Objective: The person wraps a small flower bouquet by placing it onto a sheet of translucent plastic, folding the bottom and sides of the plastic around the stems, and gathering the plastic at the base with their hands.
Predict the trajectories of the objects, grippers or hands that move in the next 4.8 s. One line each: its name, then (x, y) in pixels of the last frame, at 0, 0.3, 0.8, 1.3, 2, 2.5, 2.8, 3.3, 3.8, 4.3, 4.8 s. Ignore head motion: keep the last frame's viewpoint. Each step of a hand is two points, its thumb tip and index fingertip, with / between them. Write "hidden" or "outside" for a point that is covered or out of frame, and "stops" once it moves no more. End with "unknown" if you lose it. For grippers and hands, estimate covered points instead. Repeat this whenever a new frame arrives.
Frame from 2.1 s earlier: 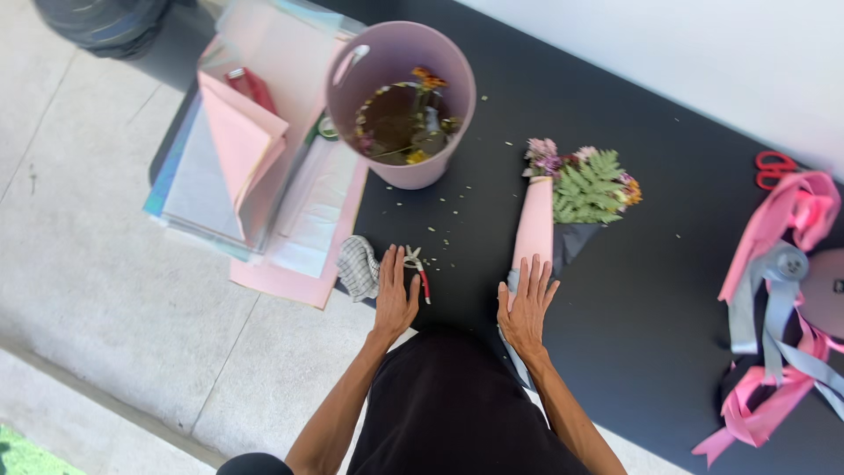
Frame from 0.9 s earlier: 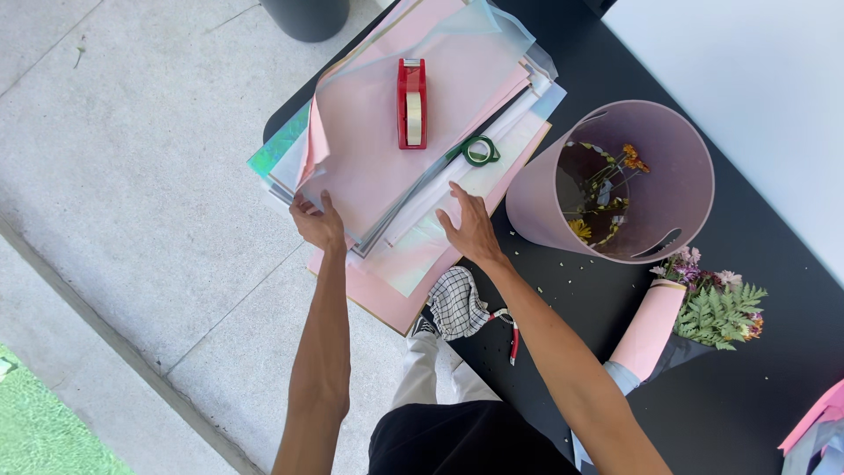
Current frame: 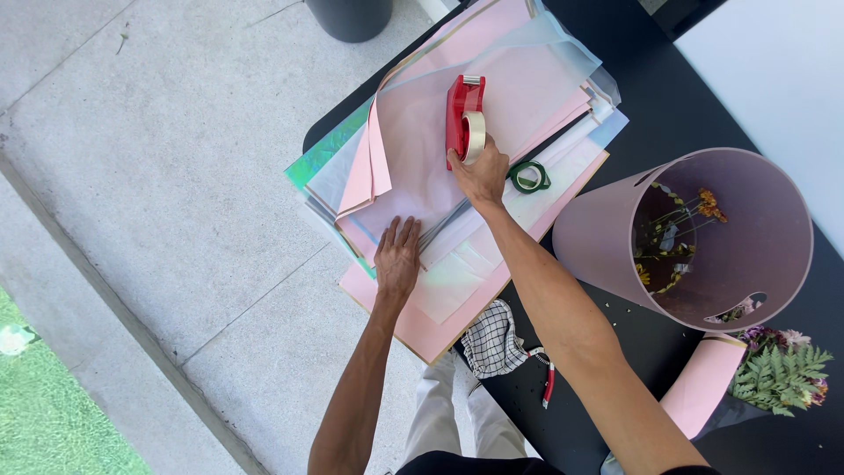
red tape dispenser: (466, 121) (494, 141) (477, 182) (466, 144) (471, 149) stops
translucent blue-edged plastic sheet: (442, 132) (445, 136) (450, 115) (424, 148) (605, 403) outside outside outside outside outside (727, 440)
left hand: (417, 239)/(420, 222) (400, 220)/(403, 218) (365, 195)/(373, 200) (375, 244)/(389, 240) outside/(614, 459) outside (735, 437)/(727, 426) (737, 453)/(725, 452) outside (827, 468)/(810, 456) (686, 390)/(686, 388)
right hand: (449, 151)/(476, 138) (475, 173)/(501, 164) (463, 215)/(486, 200) (450, 187)/(506, 144) (678, 457)/(646, 449) outside outside outside outside outside (735, 473)/(731, 464)

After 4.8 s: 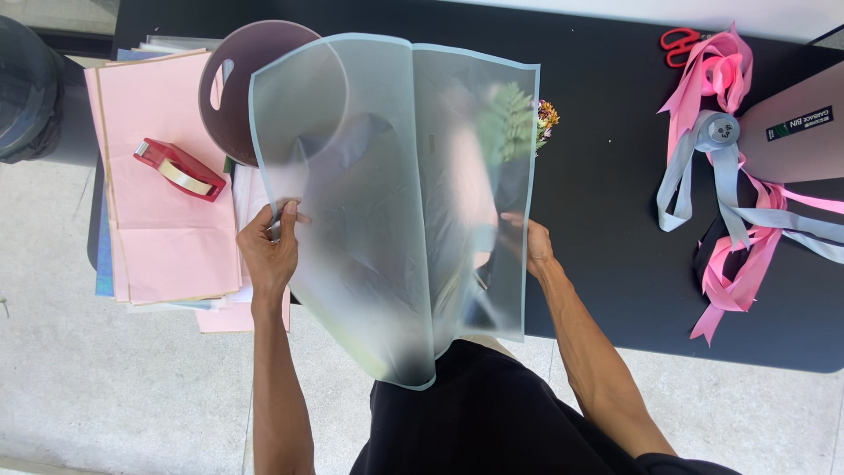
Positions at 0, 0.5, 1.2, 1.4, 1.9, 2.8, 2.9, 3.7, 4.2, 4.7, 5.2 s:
translucent blue-edged plastic sheet: (419, 205) (408, 221) (418, 224) (434, 215) (466, 201) (483, 208) (501, 198) (490, 184) (498, 183) (492, 190) (492, 190)
bouquet in pink and black paper: (491, 178) (490, 175) (531, 164) (601, 172) (659, 205) stops
left hand: (291, 204)/(298, 201) (292, 205)/(299, 203) (331, 202)/(339, 202) (370, 192)/(378, 191) (415, 163)/(423, 163) (389, 163)/(395, 166) (399, 157)/(403, 162) (494, 205)/(486, 177) (502, 201)/(491, 175) (485, 203)/(473, 174) (470, 195)/(461, 163)
right hand: (503, 216)/(505, 213) (483, 209)/(504, 213) (512, 204)/(535, 192) (574, 207)/(600, 197) (643, 227)/(661, 233) (596, 217)/(603, 224) (615, 207)/(622, 216) (501, 213)/(509, 187) (498, 182)/(501, 156) (536, 184)/(562, 158) (553, 226)/(585, 208)

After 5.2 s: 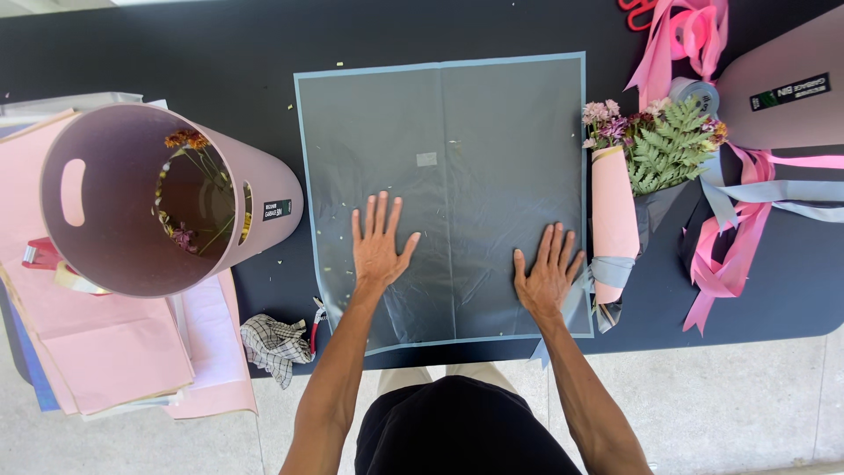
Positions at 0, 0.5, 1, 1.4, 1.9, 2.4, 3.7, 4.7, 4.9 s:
bouquet in pink and black paper: (634, 198) (634, 198) (634, 198) (632, 202) (664, 211) (769, 202) (442, 209) stops
left hand: (418, 233)/(400, 198) (421, 325)/(410, 294) (416, 331)/(402, 298) (444, 350)/(453, 320) (446, 349)/(453, 319) (445, 348)/(453, 318) (426, 284)/(417, 273) (452, 291)/(427, 259) (454, 289)/(433, 254)
right hand: (516, 251)/(548, 224) (444, 308)/(457, 275) (570, 312)/(578, 303) (616, 248)/(646, 248) (648, 254)/(659, 243) (753, 281)/(758, 255) (436, 267)/(453, 251) (453, 280)/(477, 256) (446, 286)/(469, 253)

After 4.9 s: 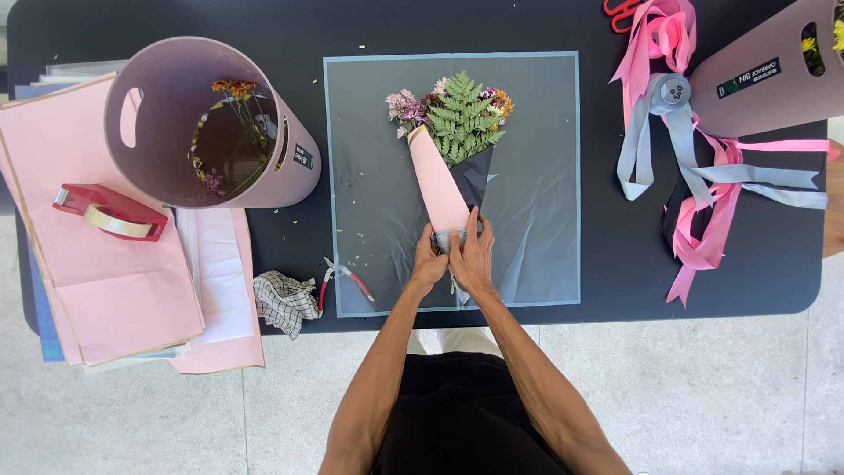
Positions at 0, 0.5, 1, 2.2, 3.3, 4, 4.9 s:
bouquet in pink and black paper: (451, 172) (463, 139) (455, 149) stops
left hand: (461, 248)/(442, 217) (472, 247)/(456, 218) (477, 253)/(469, 207) (461, 219)/(434, 190) (431, 217)/(402, 199) (432, 212)/(438, 212) (458, 248)/(449, 217)
right hand: (456, 233)/(477, 205) (431, 219)/(472, 188) (456, 205)/(451, 205) (465, 203)/(484, 172) (461, 219)/(472, 183) (456, 203)/(472, 183) (549, 273)/(589, 275)

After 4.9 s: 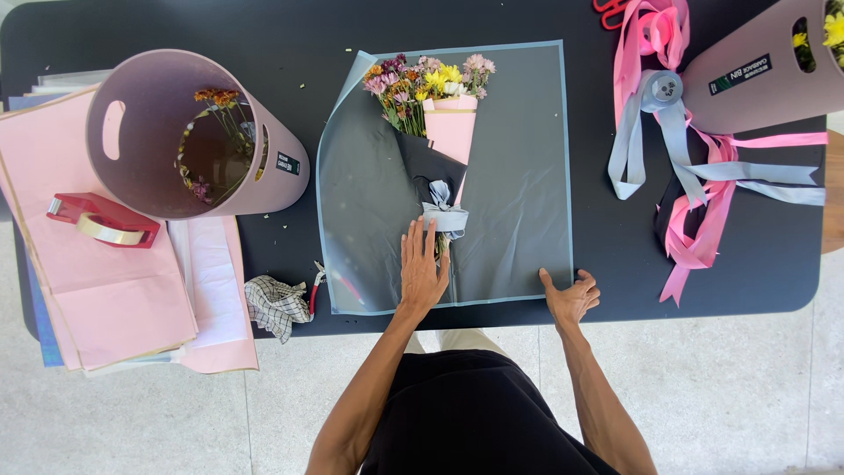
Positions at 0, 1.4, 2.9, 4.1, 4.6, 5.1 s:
translucent blue-edged plastic sheet: (444, 179) (464, 180) (430, 183) (457, 181) (456, 171) (457, 168)
left hand: (445, 250)/(435, 219) (441, 245)/(422, 214) (472, 313)/(474, 282) (478, 307)/(467, 280) (474, 304)/(465, 276) (472, 298)/(463, 268)
right hand: (539, 273)/(580, 274) (523, 280)/(525, 277) (478, 295)/(477, 254) (491, 254)/(493, 223) (535, 113)/(543, 87) (528, 90)/(544, 64)

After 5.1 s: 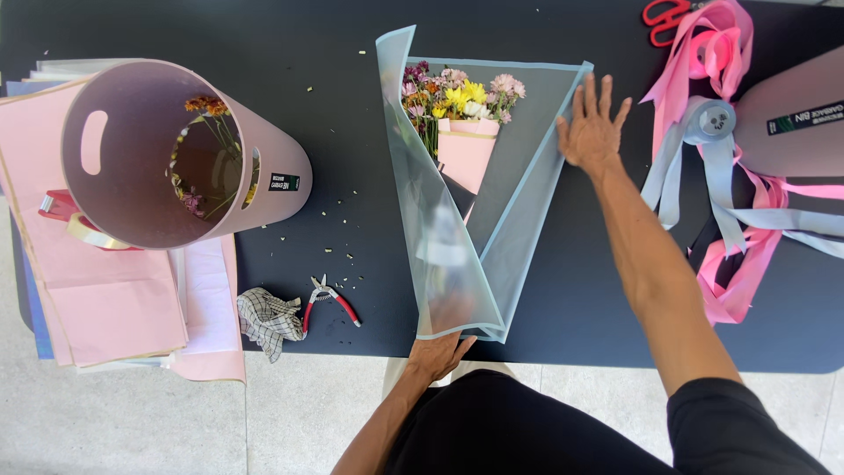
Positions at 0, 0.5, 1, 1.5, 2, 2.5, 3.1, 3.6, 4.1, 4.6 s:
translucent blue-edged plastic sheet: (471, 195) (469, 205) (462, 217) (460, 216) (460, 208) (460, 210) (459, 198) (459, 192) (458, 204) (455, 209)
left hand: (475, 337)/(468, 303) (477, 346)/(462, 310) (424, 330)/(411, 303) (418, 319)/(420, 308) (441, 318)/(442, 319) (470, 352)/(462, 321) (474, 338)/(465, 312) (470, 328)/(465, 303) (444, 316)/(430, 292) (436, 301)/(425, 302)
right hand: (558, 115)/(580, 85) (493, 319)/(494, 283) (466, 321)/(462, 288) (457, 321)/(460, 289) (459, 323)/(463, 289) (477, 307)/(486, 273) (548, 131)/(563, 107) (516, 179)/(534, 151) (472, 332)/(485, 302) (473, 329)/(474, 304)

